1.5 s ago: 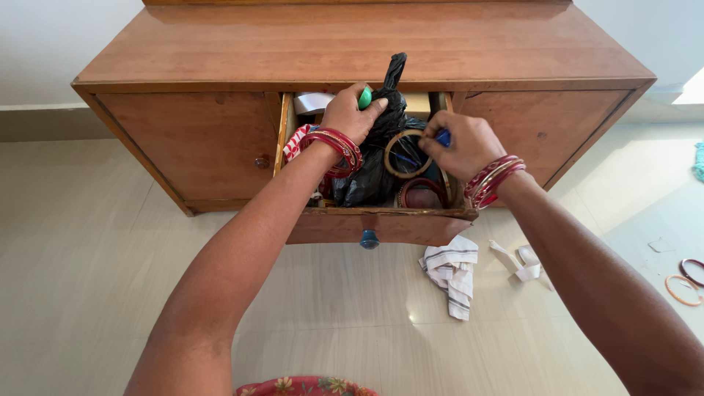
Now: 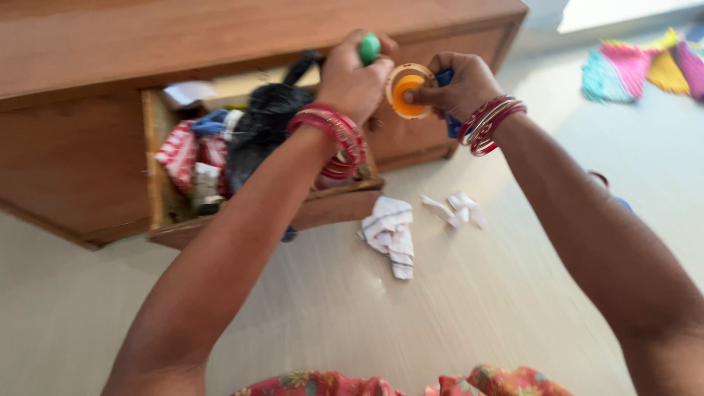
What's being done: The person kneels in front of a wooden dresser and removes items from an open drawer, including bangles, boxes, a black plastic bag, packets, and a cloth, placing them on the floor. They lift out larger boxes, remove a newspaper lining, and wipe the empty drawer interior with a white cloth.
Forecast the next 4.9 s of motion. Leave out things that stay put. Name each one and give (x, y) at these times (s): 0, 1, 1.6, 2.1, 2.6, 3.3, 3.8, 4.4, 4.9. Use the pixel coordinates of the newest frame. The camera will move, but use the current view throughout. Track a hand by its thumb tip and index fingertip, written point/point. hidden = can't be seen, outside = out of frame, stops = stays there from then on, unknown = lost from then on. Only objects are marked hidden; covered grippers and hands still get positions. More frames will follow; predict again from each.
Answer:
green plastic scoop: (368, 48) hidden (468, 239) stops
small blue bottle: (449, 105) (527, 234) (533, 245) stops
small orange jar: (410, 96) (506, 218) (504, 228) stops
tan patterned bangle: (411, 90) (504, 214) (501, 232) stops
thin yellow bangle: hidden (342, 155) (342, 155) (342, 155) (342, 155) (339, 118) (353, 118) hidden hidden
knotted black plastic bag: (264, 130) (264, 130) (264, 130) (264, 130) (264, 130) (264, 130) (264, 130) (264, 130) (287, 151)
blue-tipped metal tongue cleaner: (301, 141) (301, 141) (301, 141) (301, 141) (301, 141) (257, 132) (240, 94) (267, 94) (252, 100)
left hand: (385, 65)/(389, 55) (482, 215)/(477, 201) (497, 182)/(495, 176) (408, 97)/(410, 89) (257, 96)/(259, 87) (233, 145)/(230, 127) (206, 76)/(201, 56) (236, 58)/(256, 56) (208, 72)/(228, 71)
right hand: (412, 98)/(427, 91) (506, 217)/(513, 215) (505, 191)/(516, 177) (426, 108)/(426, 105) (339, 165)/(346, 151) (341, 98)/(329, 87) (349, 97)/(333, 96) (320, 122)/(328, 93) (303, 100)/(305, 93)

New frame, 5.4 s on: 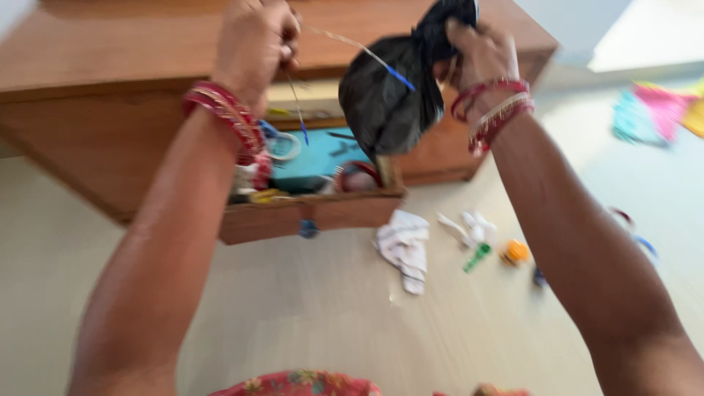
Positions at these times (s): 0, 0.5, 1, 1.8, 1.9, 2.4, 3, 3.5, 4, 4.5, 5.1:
thin yellow bangle: hidden hidden hidden (522, 266) (517, 266) (510, 289) stops
knotted black plastic bag: (394, 93) (583, 203) (690, 303) (695, 307) stops
blue-tipped metal tongue cleaner: (341, 42) (523, 171) (538, 224) (467, 264) (466, 266) (474, 287) stops
bunch of red bangles: (356, 178) (356, 178) (356, 178) (356, 178) (356, 178) (356, 178) (356, 178) (356, 178) (342, 185) (343, 179) (338, 127)
left hand: (290, 20)/(294, 22) (517, 146)/(530, 143) (540, 220)/(542, 217) (473, 245)/(479, 241) (477, 243)/(482, 240) (496, 202)/(497, 191) (378, 108)/(381, 102) (308, 158)/(308, 149) (280, 134)/(292, 132) (274, 131)/(278, 126) (272, 150)/(286, 143)
right hand: (453, 22)/(445, 30) (616, 163)/(616, 166) outside (533, 259)/(522, 253) (535, 259)/(520, 251) (530, 210)/(520, 201) (435, 117)/(432, 112) (352, 170)/(333, 159) (344, 173)/(334, 165) (349, 174)/(331, 168) (345, 102)/(340, 92)

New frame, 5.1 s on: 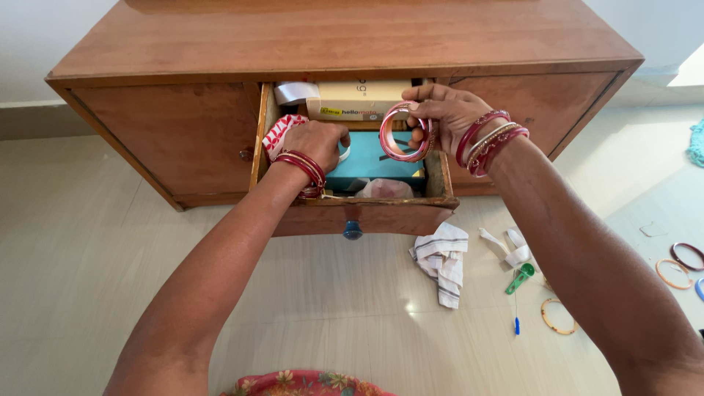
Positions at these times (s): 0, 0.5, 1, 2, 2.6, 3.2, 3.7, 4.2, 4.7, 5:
bunch of red bangles: (405, 132) (439, 134) (503, 138) hidden (555, 270) (553, 277) stops
white bangle: (341, 151) (387, 125) (482, 120) hidden (555, 273) stops
white tube with black cap: (296, 174) (296, 174) (296, 174) (296, 174) (296, 174) (296, 174) (296, 174) (296, 174) (306, 165) (304, 162)
left hand: (330, 148)/(344, 143) (381, 114)/(375, 99) (481, 123)/(479, 94) (554, 255)/(547, 238) (554, 241)/(545, 224) (538, 160)/(542, 151) (359, 107)/(358, 98) (291, 155)/(308, 137) (286, 176)/(311, 157) (301, 171)/(304, 156)
right hand: (413, 108)/(407, 97) (429, 101)/(423, 95) (493, 108)/(490, 109) (554, 273)/(549, 261) (554, 262)/(568, 245) (533, 151)/(533, 149) (519, 84)/(516, 61) (378, 130)/(378, 122) (337, 180)/(343, 153) (352, 166)/(352, 151)

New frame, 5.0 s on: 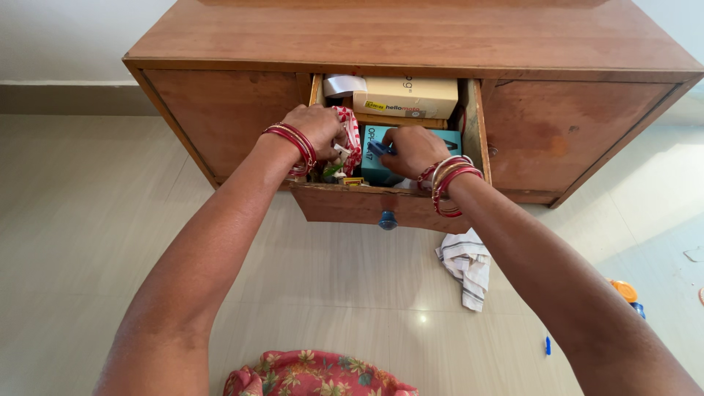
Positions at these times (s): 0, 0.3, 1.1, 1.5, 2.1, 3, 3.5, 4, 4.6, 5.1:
blue clothespin: (380, 148) (392, 130) (484, 104) (609, 172) (651, 280) (591, 289) stops
green and silver sachet: (333, 165) (341, 153) (461, 104) (561, 167) (611, 279) (580, 324) stops
white tube with black cap: (340, 153) (342, 136) (457, 89) (583, 154) (631, 274) (620, 312) stops
left hand: (335, 162)/(339, 148) (343, 142)/(343, 126) (459, 94)/(450, 90) (565, 153)/(563, 127) (619, 247)/(612, 229) (628, 239)/(628, 223) (477, 139)/(478, 131) (350, 133)/(354, 126) (339, 141)/(344, 129) (347, 149)/(336, 133)
right hand: (385, 160)/(387, 146) (397, 133)/(402, 135) (453, 112)/(459, 120) (574, 177)/(580, 185) (631, 287)/(644, 288) (614, 191)/(612, 194) (540, 137)/(538, 137) (460, 143)/(461, 137) (420, 148)/(420, 135) (414, 158)/(414, 146)

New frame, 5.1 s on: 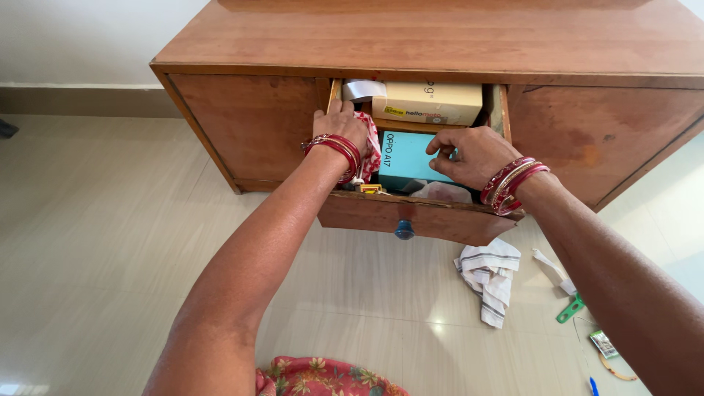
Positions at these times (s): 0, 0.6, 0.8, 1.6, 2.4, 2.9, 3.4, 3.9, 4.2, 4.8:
red and white toothpaste tube: hidden (374, 109) (415, 98) (624, 199) (616, 324) stops
red and white patterned cloth: (367, 148) (367, 148) (367, 148) (367, 148) (367, 148) (367, 148) (367, 148) (371, 163) (371, 151) (422, 90)
left hand: (364, 152)/(354, 136) (369, 112)/(364, 104) (409, 93)/(404, 92) (637, 188)/(622, 160) (659, 272)/(646, 248) (566, 158)/(564, 146) (370, 126)/(370, 115) (388, 161)/(371, 120) (377, 148)/(378, 114) (402, 88)/(400, 53)
right hand: (432, 163)/(433, 151) (443, 161)/(443, 149) (438, 148)/(443, 135) (639, 229)/(639, 223) (694, 298)/(697, 284) (597, 183)/(594, 171) (487, 145)/(484, 138) (455, 171)/(451, 162) (456, 172)/(453, 164) (455, 144)/(465, 129)

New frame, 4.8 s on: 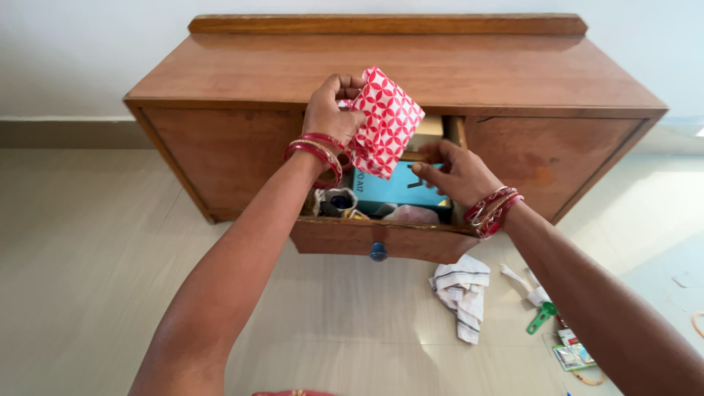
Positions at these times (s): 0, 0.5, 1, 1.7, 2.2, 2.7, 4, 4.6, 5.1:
red and white patterned cloth: (383, 121) (474, 137) (558, 150) (640, 177) (659, 200) (652, 194) outside outside outside
left hand: (365, 119)/(361, 88) (464, 126)/(463, 112) (530, 153)/(536, 121) (561, 167)/(554, 151) (537, 175)/(551, 177) (614, 196)/(587, 197) (612, 249)/(611, 242) (633, 263)/(628, 259) (568, 175)/(570, 169)
right hand: (415, 168)/(424, 154) (497, 131)/(484, 134) (573, 155)/(554, 147) (657, 190)/(610, 192) (680, 228)/(656, 217) (665, 225)/(653, 223) outside outside (583, 205)/(578, 194)

